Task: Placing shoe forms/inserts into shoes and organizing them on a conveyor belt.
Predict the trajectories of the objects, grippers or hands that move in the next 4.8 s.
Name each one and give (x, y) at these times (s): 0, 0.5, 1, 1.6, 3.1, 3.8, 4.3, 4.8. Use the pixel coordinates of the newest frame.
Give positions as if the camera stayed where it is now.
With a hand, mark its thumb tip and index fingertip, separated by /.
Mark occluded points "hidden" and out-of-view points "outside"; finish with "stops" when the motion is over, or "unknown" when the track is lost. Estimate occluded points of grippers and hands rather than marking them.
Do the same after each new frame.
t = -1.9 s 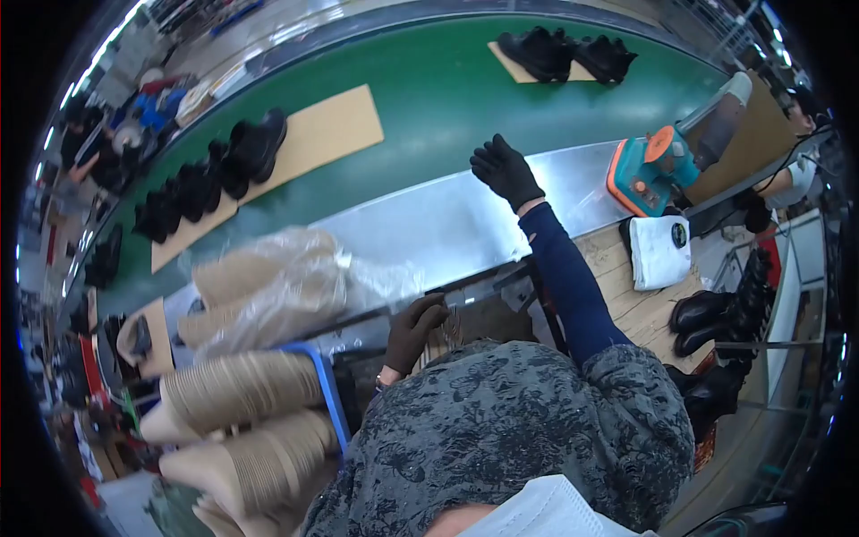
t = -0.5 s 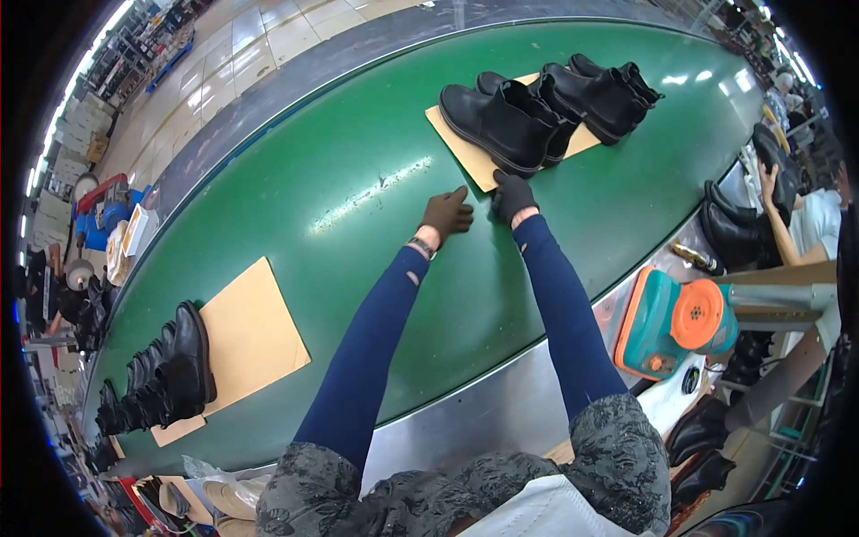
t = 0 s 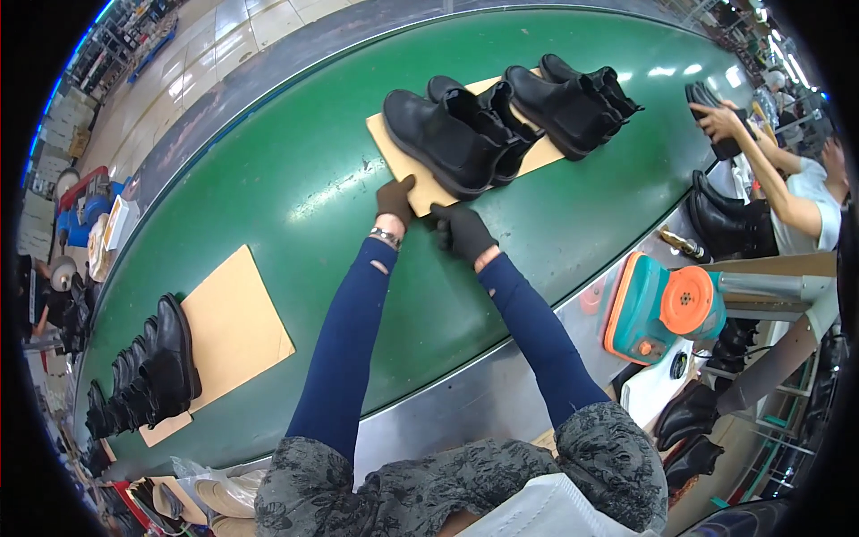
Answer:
tan cardboard sheet: (472, 140) (365, 207) (304, 256) (290, 282) (299, 271) stops
black ankle boot: (440, 144) (288, 236) (217, 312) (206, 335) stops
black ankle boot: (486, 124) (330, 217) (253, 293) (239, 314) (228, 307) stops
black ankle boot: (557, 113) (418, 185) (331, 238) (317, 265) (307, 262) (307, 262) (309, 262) (329, 241)
black ankle boot: (593, 93) (463, 160) (378, 198) (366, 214) (299, 259) (299, 259) (352, 217) (361, 210)
black ankle boot: hidden (609, 128) (609, 128) (609, 128) (143, 272) (179, 366) stops
black ankle boot: hidden hidden (639, 118) (639, 118) (117, 217) (189, 346) stops
left hand: (408, 178)/(410, 179) (272, 263)/(273, 261) (225, 350)/(216, 333) (214, 358)/(208, 348) (183, 340)/(180, 326) (169, 352)/(164, 339) (269, 262)/(270, 241) (297, 228)/(305, 212)
right hand: (439, 204)/(447, 219) (555, 187)/(548, 177) (566, 134)/(566, 142) (564, 134)/(565, 105) (146, 226)/(126, 213) (191, 415)/(186, 401) (334, 190)/(332, 184) (353, 178)/(344, 179)

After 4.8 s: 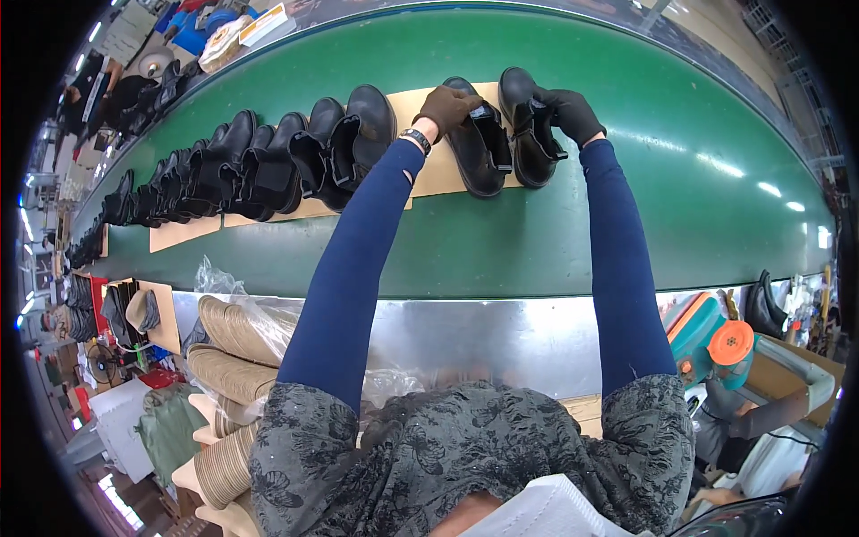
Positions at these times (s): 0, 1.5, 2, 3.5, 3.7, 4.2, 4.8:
black ankle boot: (317, 150) (329, 161) (324, 162) (313, 171) stops
black ankle boot: (364, 140) (371, 147) (372, 147) (351, 162) stops
left hand: (467, 110)/(479, 101) (334, 120)/(341, 113) (336, 118)/(339, 118) (272, 130)/(273, 129) (236, 150)/(247, 132) (244, 149)/(255, 137) (210, 151)/(215, 160)
right hand: (538, 100)/(529, 96) (365, 115)/(371, 114) (375, 116)/(377, 117) (414, 333)/(407, 313) stops

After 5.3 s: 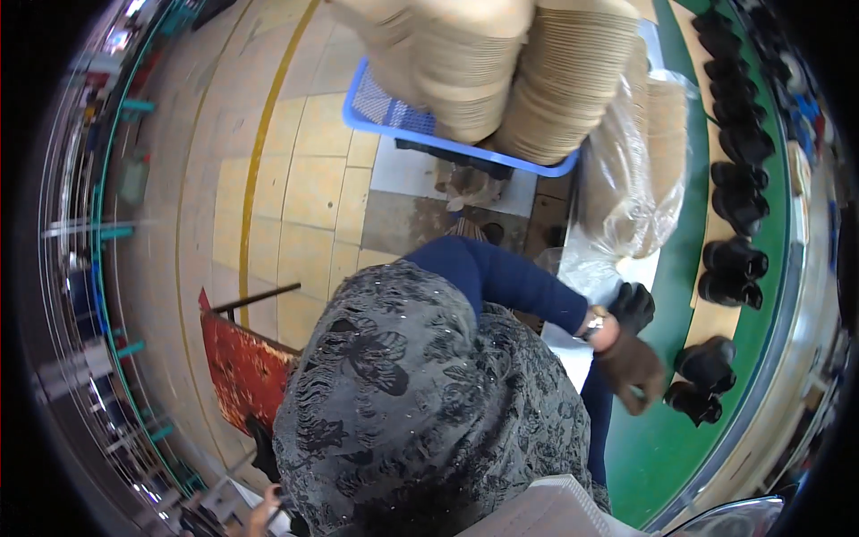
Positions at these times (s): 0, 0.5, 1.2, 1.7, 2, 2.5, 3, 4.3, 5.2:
black ankle boot: (738, 176) (738, 176) (738, 176) (738, 176) (738, 176) (738, 176) (738, 176) (743, 162) (648, 2)
left hand: (638, 410)/(635, 404) (447, 253)/(449, 252) (319, 77)/(326, 77) outside outside outside outside outside/(672, 2) (657, 15)/(659, 23)
right hand: (617, 293)/(632, 292) (599, 299)/(618, 296) (329, 122)/(336, 122) (342, 37)/(353, 31) (366, 26)/(380, 26) outside outside (737, 169)/(746, 193) outside

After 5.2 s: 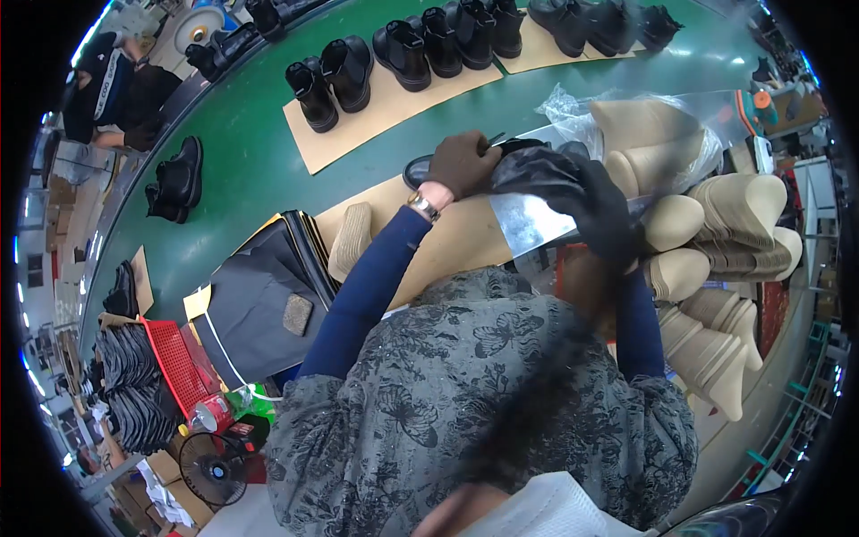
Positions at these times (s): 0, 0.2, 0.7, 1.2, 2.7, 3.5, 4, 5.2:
black ankle boot: (463, 172) (466, 170) (465, 182) (410, 213) (411, 161) (432, 195) (436, 195) (553, 39)
left hand: (501, 150)/(485, 148) (504, 150)/(485, 150) (509, 195)/(503, 192) (303, 376)/(289, 278) (367, 118)/(360, 95) (425, 190)/(421, 185) (430, 191)/(426, 185) (477, 134)/(477, 127)
right hand: (550, 201)/(565, 163) (551, 185)/(569, 161) (491, 203)/(485, 189) (461, 227)/(446, 193) (422, 218)/(411, 186) (424, 186)/(424, 176) (433, 189)/(430, 176) (552, 26)/(552, 20)

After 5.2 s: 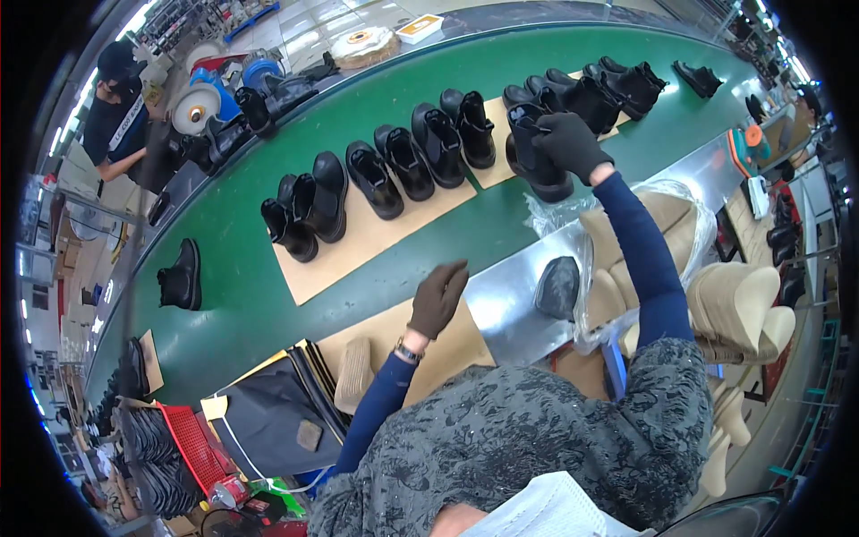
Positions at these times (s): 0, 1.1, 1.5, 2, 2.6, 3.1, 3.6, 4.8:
black ankle boot: (537, 150) (495, 134) stops
black ankle boot: (540, 102) (578, 125) (435, 314) (443, 338) (443, 338) (443, 338) (433, 327) (390, 406)
gray plastic-wrapped shoe form: (558, 287) (558, 287) (558, 287) (553, 279) (464, 377) (479, 366) (495, 352) hidden
left hand: (463, 275)/(463, 263) (452, 328)/(447, 312) (428, 315)/(428, 292) (443, 321)/(434, 294) (440, 347)/(439, 281) (461, 365)/(438, 302) (462, 383)/(467, 355) (352, 420)/(321, 350)
right hand: (535, 139)/(536, 129) (558, 82)/(559, 74) (466, 340)/(461, 334) (560, 284)/(552, 271) (506, 406)/(511, 390) (500, 375)/(532, 322) (505, 333)/(520, 308) (419, 420)/(401, 403)

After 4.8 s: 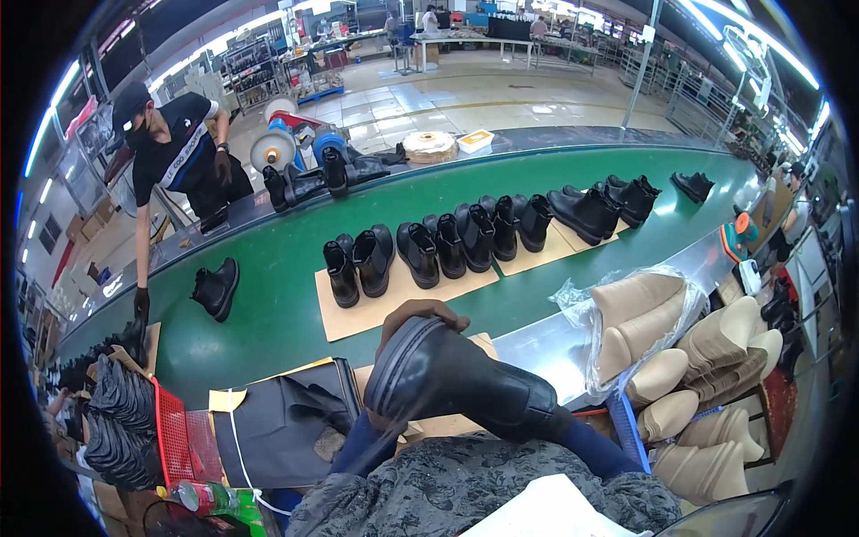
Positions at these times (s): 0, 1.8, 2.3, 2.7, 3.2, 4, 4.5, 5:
black ankle boot: (456, 379) (471, 339) (498, 358) (495, 364) (495, 367) (494, 367) (494, 369) (556, 337)
left hand: (445, 353)/(435, 297) (428, 388)/(421, 276) (503, 370)/(500, 351) (501, 359)/(501, 352) (497, 361)/(495, 356) (497, 361)/(491, 354) (506, 363)/(506, 355) (505, 325)/(500, 312)
right hand: (473, 404)/(466, 377) (485, 369)/(490, 331) (504, 376)/(500, 366) (503, 356)/(505, 350) (496, 361)/(498, 356) (496, 362)/(491, 347) (510, 387)/(524, 361) (564, 313)/(570, 306)

